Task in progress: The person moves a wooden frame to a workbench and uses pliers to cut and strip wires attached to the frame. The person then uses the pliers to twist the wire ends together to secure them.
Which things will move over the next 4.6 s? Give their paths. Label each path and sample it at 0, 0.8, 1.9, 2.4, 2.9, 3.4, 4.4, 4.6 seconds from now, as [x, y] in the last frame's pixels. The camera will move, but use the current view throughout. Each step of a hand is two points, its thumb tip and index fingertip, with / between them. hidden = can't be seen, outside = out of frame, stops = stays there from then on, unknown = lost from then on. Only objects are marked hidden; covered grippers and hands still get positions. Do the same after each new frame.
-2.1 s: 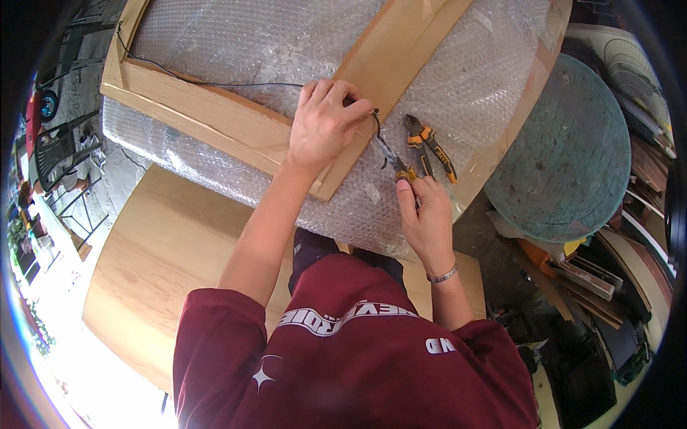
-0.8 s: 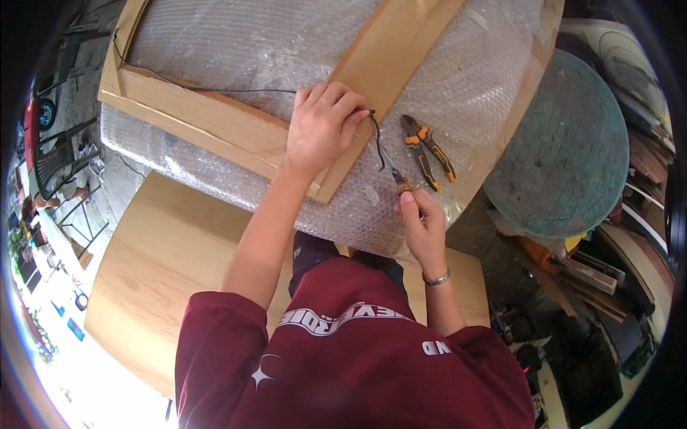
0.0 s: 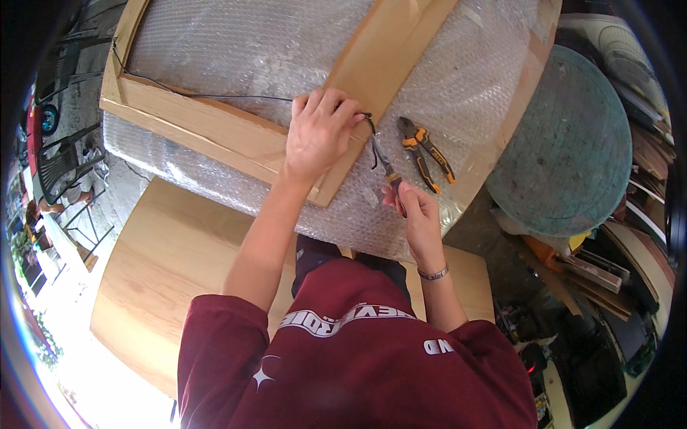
needle-nose pliers with yellow and black handles: [393, 179] [409, 166] stops
long black wire: [258, 97] [257, 103] [254, 108] [256, 102] [256, 104] [255, 105] [273, 69] [274, 59]
left hand: [359, 117]/[356, 110] [361, 115]/[352, 113] [359, 116]/[352, 110] [359, 111]/[352, 104] [358, 109]/[348, 106] [356, 114]/[347, 112] [347, 104]/[351, 97] [349, 102]/[359, 92]
right hand: [401, 186]/[393, 205] [370, 150]/[380, 150] [392, 143]/[393, 140] [395, 143]/[395, 139] [355, 135]/[361, 145] [359, 150]/[352, 150] [349, 168]/[365, 127] [350, 170]/[364, 128]

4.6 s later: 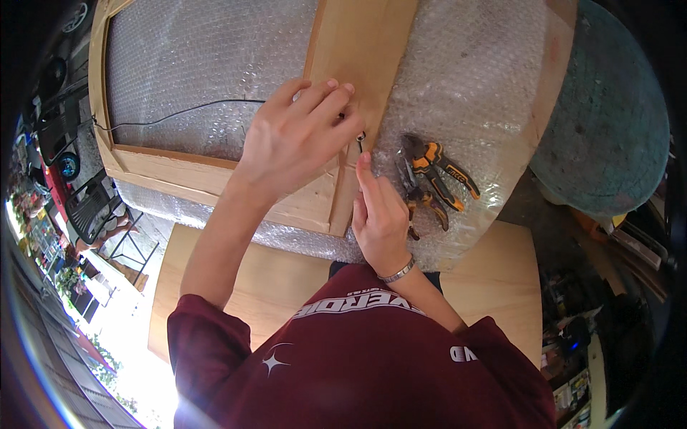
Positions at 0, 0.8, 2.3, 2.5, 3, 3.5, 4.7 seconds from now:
long black wire: [238, 101] [233, 137] [229, 131] [229, 135] [230, 131] [234, 125] [228, 110]
left hand: [338, 129]/[345, 116] [347, 130]/[339, 117] [344, 117]/[342, 105] [340, 118]/[342, 106] [344, 114]/[333, 105] [349, 116]/[335, 111] [351, 106]/[339, 100]
right hand: [360, 195]/[364, 152] [379, 172]/[382, 166] [372, 176]/[372, 164] [374, 174]/[376, 168] [374, 203]/[394, 183] [414, 218]/[431, 210] [423, 201]/[425, 222]

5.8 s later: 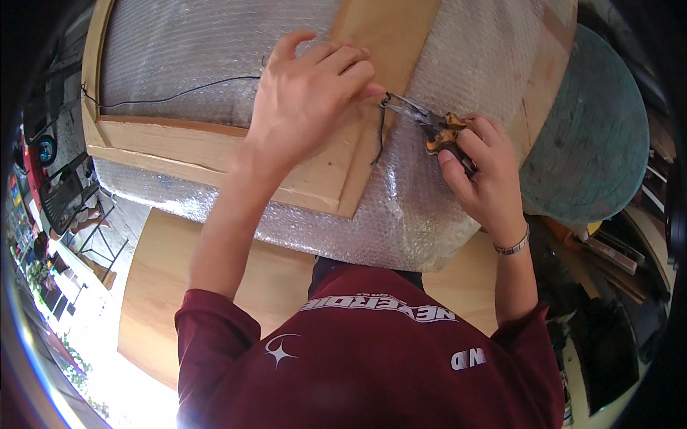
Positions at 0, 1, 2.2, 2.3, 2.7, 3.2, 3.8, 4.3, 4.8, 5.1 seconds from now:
needle-nose pliers with yellow and black handles: [444, 131] [436, 129] [434, 125] [435, 133] [441, 120] [445, 100] [444, 87] [445, 83] [444, 106] [446, 99]
long black wire: [245, 77] [241, 84] [238, 85] [238, 70] [237, 77] [241, 81] [245, 93] [250, 76] [254, 62] [254, 30]
left hand: [374, 91]/[358, 76] [351, 114]/[337, 86] [360, 119]/[354, 92] [359, 119]/[352, 92] [360, 109]/[346, 77] [370, 82]/[373, 88] [361, 83]/[364, 82] [360, 71]/[357, 70] [355, 73]/[352, 60] [352, 78]/[348, 59]
right hand: [446, 156]/[464, 152] [436, 150]/[456, 158] [422, 144]/[443, 153] [421, 147]/[441, 156] [438, 143]/[457, 141] [453, 126]/[465, 114] [445, 112]/[475, 98] [444, 100]/[475, 87] [439, 120]/[468, 119] [444, 95]/[465, 117]

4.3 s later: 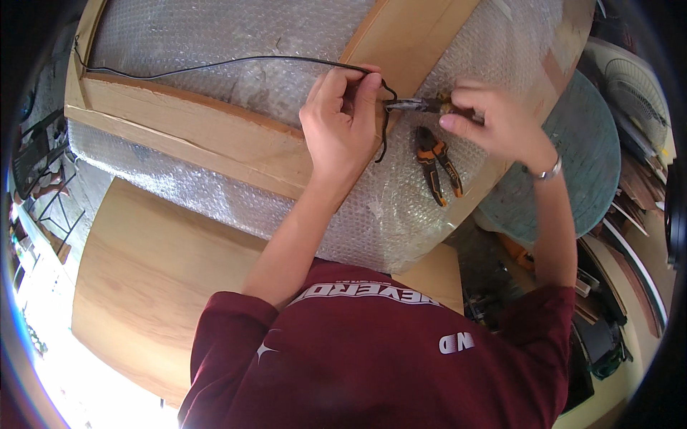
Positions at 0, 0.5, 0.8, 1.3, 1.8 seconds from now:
needle-nose pliers with yellow and black handles: [445, 106] [439, 126] stops
long black wire: [262, 57] [266, 44] [276, 11] [265, 42] [371, 40]
left hand: [374, 79]/[370, 77] [369, 80]/[368, 67] [366, 84]/[366, 64] [357, 85]/[357, 64] [358, 88]/[368, 59]
right hand: [443, 122]/[472, 115] [433, 139]/[458, 141] [443, 117]/[454, 139] [431, 141]/[460, 148] [428, 139]/[450, 150]

